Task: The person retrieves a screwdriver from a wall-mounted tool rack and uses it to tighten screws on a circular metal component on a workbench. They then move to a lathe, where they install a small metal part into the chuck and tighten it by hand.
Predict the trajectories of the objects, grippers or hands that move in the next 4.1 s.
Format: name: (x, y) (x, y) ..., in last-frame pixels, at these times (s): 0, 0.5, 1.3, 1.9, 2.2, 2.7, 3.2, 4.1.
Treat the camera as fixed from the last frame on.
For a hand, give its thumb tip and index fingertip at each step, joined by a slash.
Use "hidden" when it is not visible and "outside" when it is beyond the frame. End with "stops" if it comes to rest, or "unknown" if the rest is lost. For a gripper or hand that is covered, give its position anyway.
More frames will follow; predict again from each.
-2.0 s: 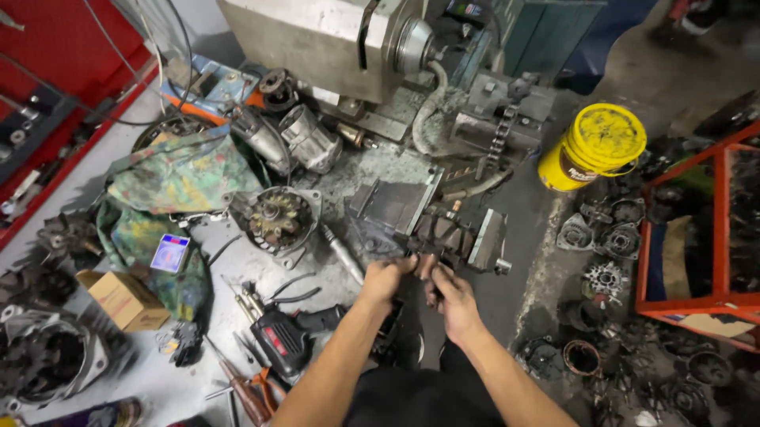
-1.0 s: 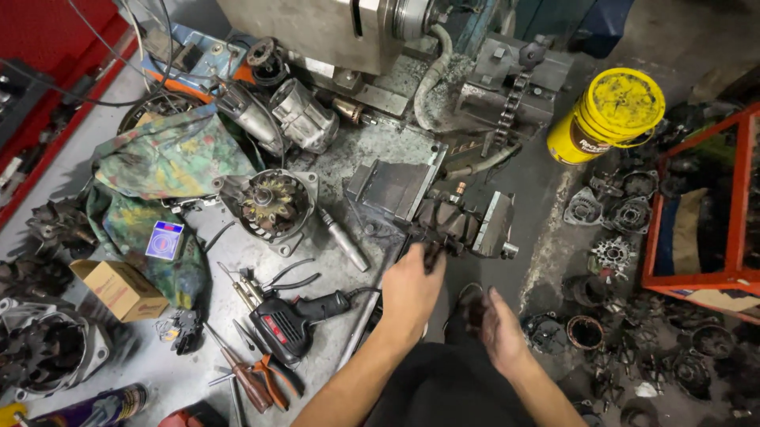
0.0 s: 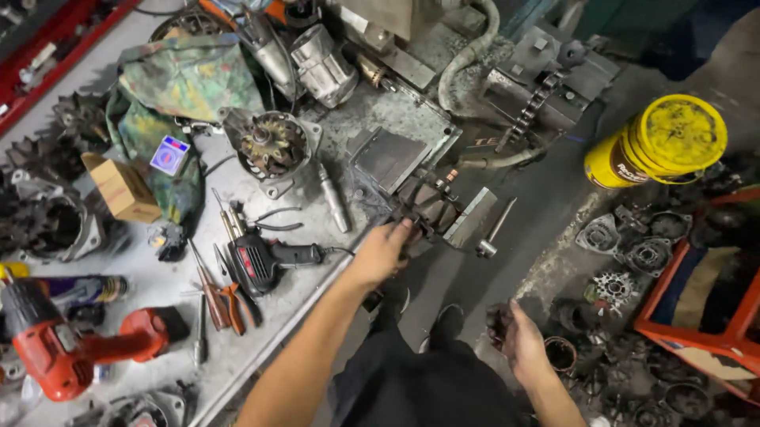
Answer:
small piece of brown sandpaper: (407, 231) (410, 230) (412, 229) (411, 236) (397, 234) (393, 219) (390, 215) (398, 224)
left hand: (409, 219)/(412, 238) (413, 217)/(410, 237) (413, 233)/(401, 223) (410, 258)/(412, 228) (405, 233)/(406, 227) (398, 220)/(383, 213) (402, 231)/(395, 212) (401, 212)/(397, 229)
right hand: (511, 300)/(491, 311) (414, 239)/(407, 254) (426, 241)/(421, 253) (407, 240)/(411, 236) (398, 242)/(395, 238) (411, 240)/(413, 242) (458, 274)/(456, 279) (506, 287)/(501, 289)

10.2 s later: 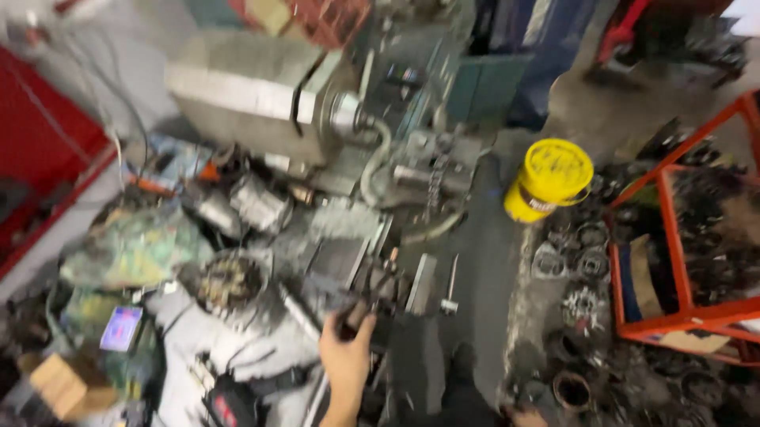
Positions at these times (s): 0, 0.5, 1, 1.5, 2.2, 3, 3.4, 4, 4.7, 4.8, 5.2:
small piece of brown sandpaper: (351, 320) (368, 314) (379, 323) (377, 325) (379, 322) (374, 318) (376, 313) (368, 316) (377, 315) (375, 315) (373, 305)
left hand: (371, 317)/(357, 306) (373, 316)/(367, 323) (378, 305)/(376, 310) (375, 310)/(374, 314) (380, 308)/(377, 312) (372, 309)/(364, 310) (372, 325)/(366, 309) (370, 317)/(367, 331) (384, 309)/(372, 315) (385, 310)/(378, 318) (380, 319)/(375, 315)
right hand: (506, 422)/(499, 410) (514, 423)/(501, 399) (374, 325)/(373, 329) (376, 319)/(380, 323) (381, 338)/(383, 333) (373, 312)/(380, 313) (376, 313)/(381, 312) (436, 352)/(434, 362) (449, 357)/(444, 368) (456, 360)/(453, 368) (454, 363)/(447, 370)

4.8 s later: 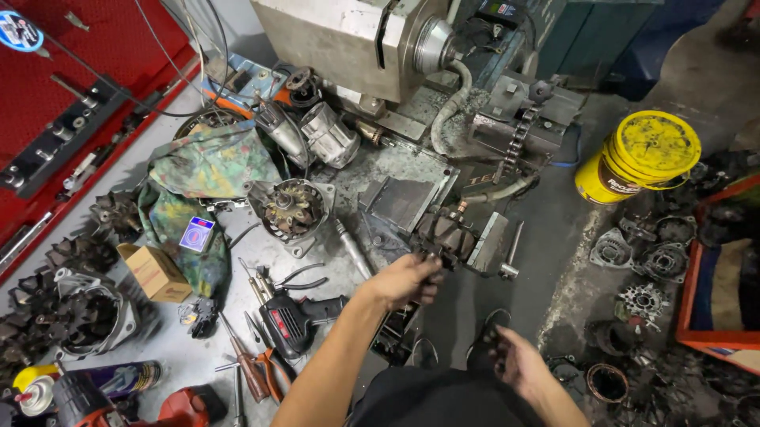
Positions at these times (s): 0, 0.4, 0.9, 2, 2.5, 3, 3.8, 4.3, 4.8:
small piece of brown sandpaper: (431, 266) (429, 256) (423, 262) (429, 258) (429, 264) (416, 266) (418, 272) (440, 315) (417, 305)
left hand: (442, 263)/(434, 270) (433, 271)/(428, 267) (430, 264)/(428, 270) (435, 266)/(423, 270) (426, 253)/(427, 262) (431, 260)/(425, 268) (441, 273)/(422, 267) (435, 329)/(439, 318) (409, 308)/(412, 292)
right hand: (499, 328)/(494, 335) (497, 331)/(488, 335) (504, 336)/(492, 340) (514, 346)/(507, 347) (515, 349)/(508, 353) (520, 352)/(514, 356) (512, 348)/(504, 351) (455, 312)/(444, 301) (423, 315)/(433, 302)

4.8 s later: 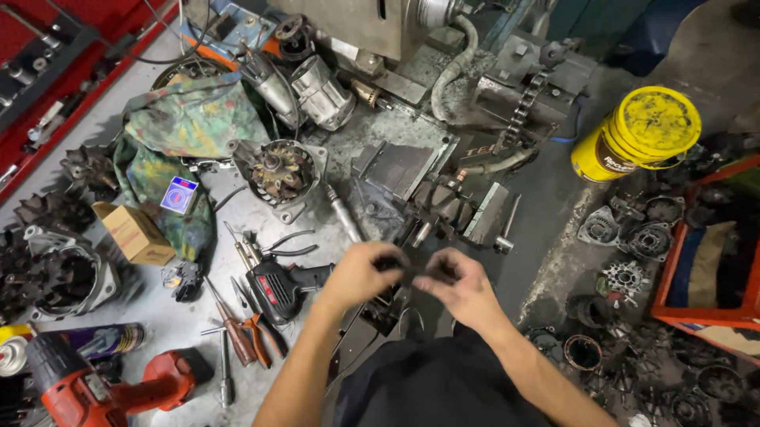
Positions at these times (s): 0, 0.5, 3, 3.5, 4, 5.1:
small piece of brown sandpaper: (410, 273) (426, 237) hidden hidden (425, 244) (427, 238)
left hand: (401, 275)/(406, 259) (410, 218)/(404, 228) unknown
right hand: (416, 283)/(427, 270) (438, 248)/(441, 252) unknown

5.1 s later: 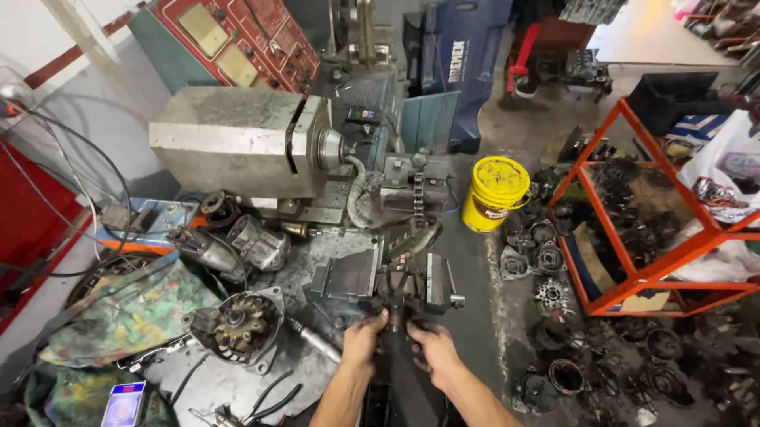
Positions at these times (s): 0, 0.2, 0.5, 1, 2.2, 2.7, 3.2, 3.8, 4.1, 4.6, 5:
small piece of brown sandpaper: (397, 326) (396, 319) (400, 321) (400, 325) (395, 334) (397, 336) (416, 322) (416, 320) (416, 323) (406, 324) (406, 324)
left hand: (391, 307)/(388, 320) (389, 306)/(388, 320) (391, 305)/(392, 316) (393, 311)/(395, 318) (366, 319)/(364, 323) (390, 322)/(378, 322) (400, 327)/(405, 329) (405, 311)/(404, 317) (403, 312)/(402, 319) (404, 313)/(399, 319) (404, 313)/(410, 340)
right hand: (407, 322)/(413, 327) (406, 322)/(411, 330) (408, 322)/(415, 328) (409, 326)/(413, 327) (411, 337)/(414, 329) (404, 332)/(407, 322) (419, 331)/(415, 320) (425, 320)/(424, 330) (426, 327)/(423, 337) (406, 329)/(410, 331) (405, 324)/(407, 322)

